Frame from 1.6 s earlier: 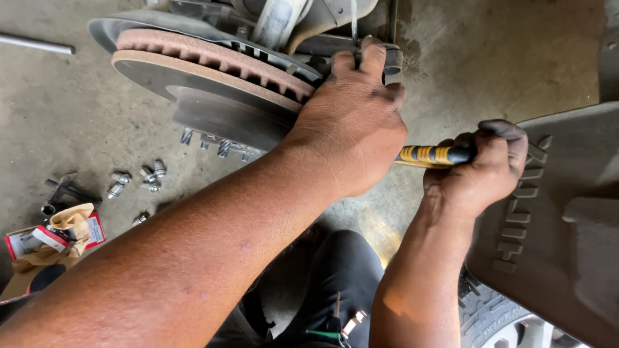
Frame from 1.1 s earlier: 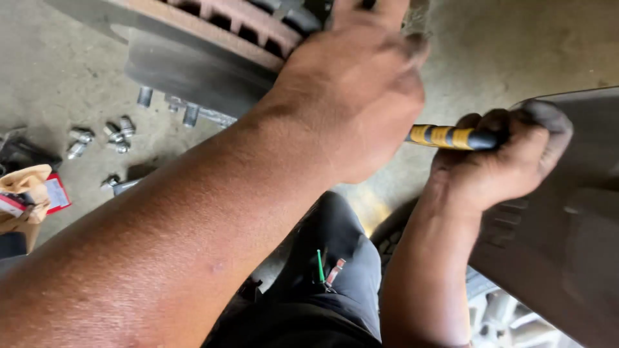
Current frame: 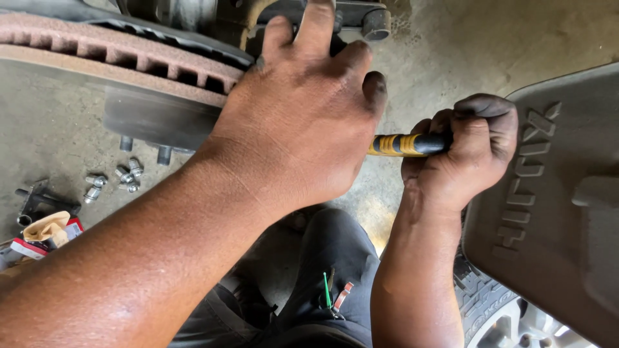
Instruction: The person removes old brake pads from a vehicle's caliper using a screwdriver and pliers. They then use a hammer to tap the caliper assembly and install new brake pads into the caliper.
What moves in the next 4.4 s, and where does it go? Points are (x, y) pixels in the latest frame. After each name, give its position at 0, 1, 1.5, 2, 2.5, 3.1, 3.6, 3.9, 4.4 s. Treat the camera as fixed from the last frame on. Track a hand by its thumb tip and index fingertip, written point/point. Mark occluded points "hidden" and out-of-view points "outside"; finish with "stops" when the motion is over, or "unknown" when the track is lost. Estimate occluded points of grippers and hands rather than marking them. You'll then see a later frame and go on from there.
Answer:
yellow and black pliers: (399, 145) (379, 148) (380, 148) (385, 150) (384, 132) (376, 150) (373, 150) (366, 173) (370, 177)
left hand: (351, 122)/(351, 97) (335, 118)/(344, 96) (343, 116)/(372, 79) (336, 114)/(369, 73) (342, 112)/(328, 114) (343, 117)/(330, 113) (339, 119)/(329, 114) (343, 127)/(333, 115) (340, 123)/(335, 109)
right hand: (458, 118)/(466, 116) (434, 126)/(435, 127) (428, 125)/(430, 126) (450, 132)/(452, 131) (440, 100)/(442, 102) (424, 123)/(422, 126) (429, 125)/(427, 128) (423, 164)/(421, 166) (420, 172)/(418, 169)

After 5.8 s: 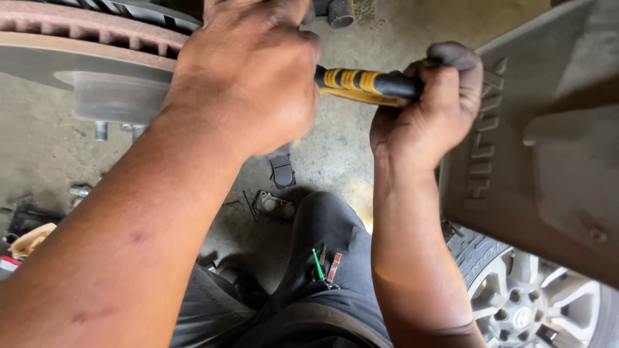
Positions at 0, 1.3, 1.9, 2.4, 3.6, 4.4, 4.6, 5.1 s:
yellow and black pliers: (356, 84) (366, 145) (377, 116) (343, 126) (378, 163) (346, 133) (376, 140) (401, 181)
left hand: (302, 80)/(295, 77) (298, 75)/(300, 50) (295, 82)/(294, 64) (296, 80)/(294, 64) (293, 85)/(288, 57) (293, 89)/(292, 68) (291, 93)/(287, 79) (290, 105)/(288, 87)
right hand: (430, 64)/(439, 60) (405, 78)/(409, 80) (415, 67)/(421, 75) (380, 84)/(381, 82) (401, 88)/(403, 90) (376, 95)/(374, 88) (422, 94)/(428, 90) (446, 137)/(453, 136)

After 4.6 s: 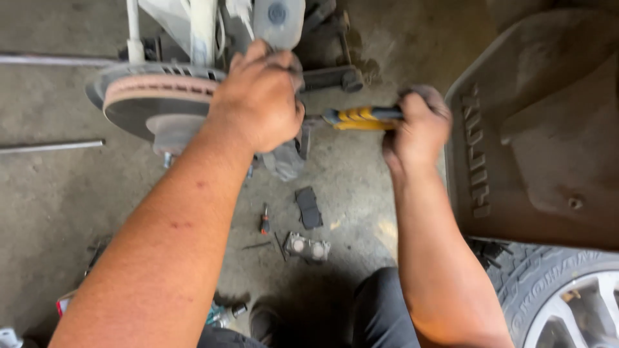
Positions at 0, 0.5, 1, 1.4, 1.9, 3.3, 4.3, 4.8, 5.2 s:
yellow and black pliers: (354, 118) (366, 134) (330, 126) (330, 117) (329, 147) (328, 214) stops
left hand: (295, 101)/(295, 98) (297, 113)/(297, 105) (296, 114)/(296, 105) (299, 114)/(289, 101) (297, 112)/(296, 103) (298, 101)/(292, 85) (280, 98)/(282, 78) (284, 104)/(288, 89) (281, 108)/(287, 90)
right hand: (405, 101)/(408, 96) (425, 124)/(427, 120) (377, 94)/(378, 99) (380, 91)/(388, 102) (371, 105)/(374, 115) (330, 150)/(329, 140) (289, 98)/(292, 73) stops

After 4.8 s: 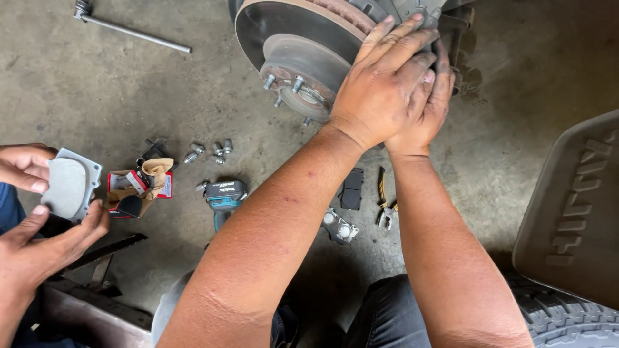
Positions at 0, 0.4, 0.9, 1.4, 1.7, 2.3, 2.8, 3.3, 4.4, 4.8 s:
left hand: (425, 73)/(432, 61) (423, 76)/(433, 61) (429, 74)/(438, 63) (435, 67)/(442, 58) (436, 67)/(440, 59) (435, 69)/(441, 60) (436, 68)/(440, 60) (435, 70)/(441, 59) (378, 98)/(371, 67) (282, 173)/(284, 177)

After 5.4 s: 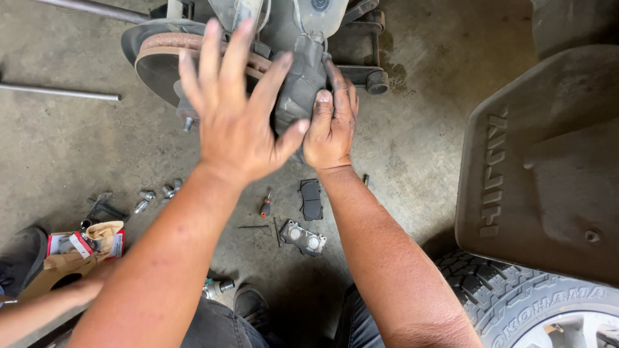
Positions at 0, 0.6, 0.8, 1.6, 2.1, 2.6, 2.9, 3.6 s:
left hand: (303, 122)/(285, 67) (314, 116)/(296, 53) (315, 122)/(297, 54) (311, 134)/(295, 55) (317, 131)/(298, 54) (317, 131)/(296, 53) stops

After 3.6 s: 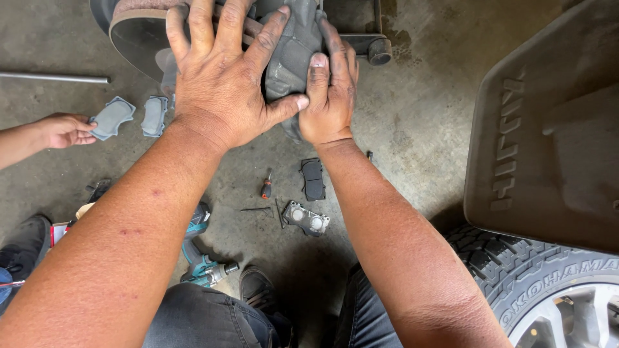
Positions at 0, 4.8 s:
new light grey brake pad: (154, 116) (191, 114)
new light grey brake pad: (112, 118) (181, 114)
left hand: (306, 102)/(283, 15) (201, 126)/(175, 120)
right hand: (321, 58)/(324, 24) (408, 26)/(402, 23)

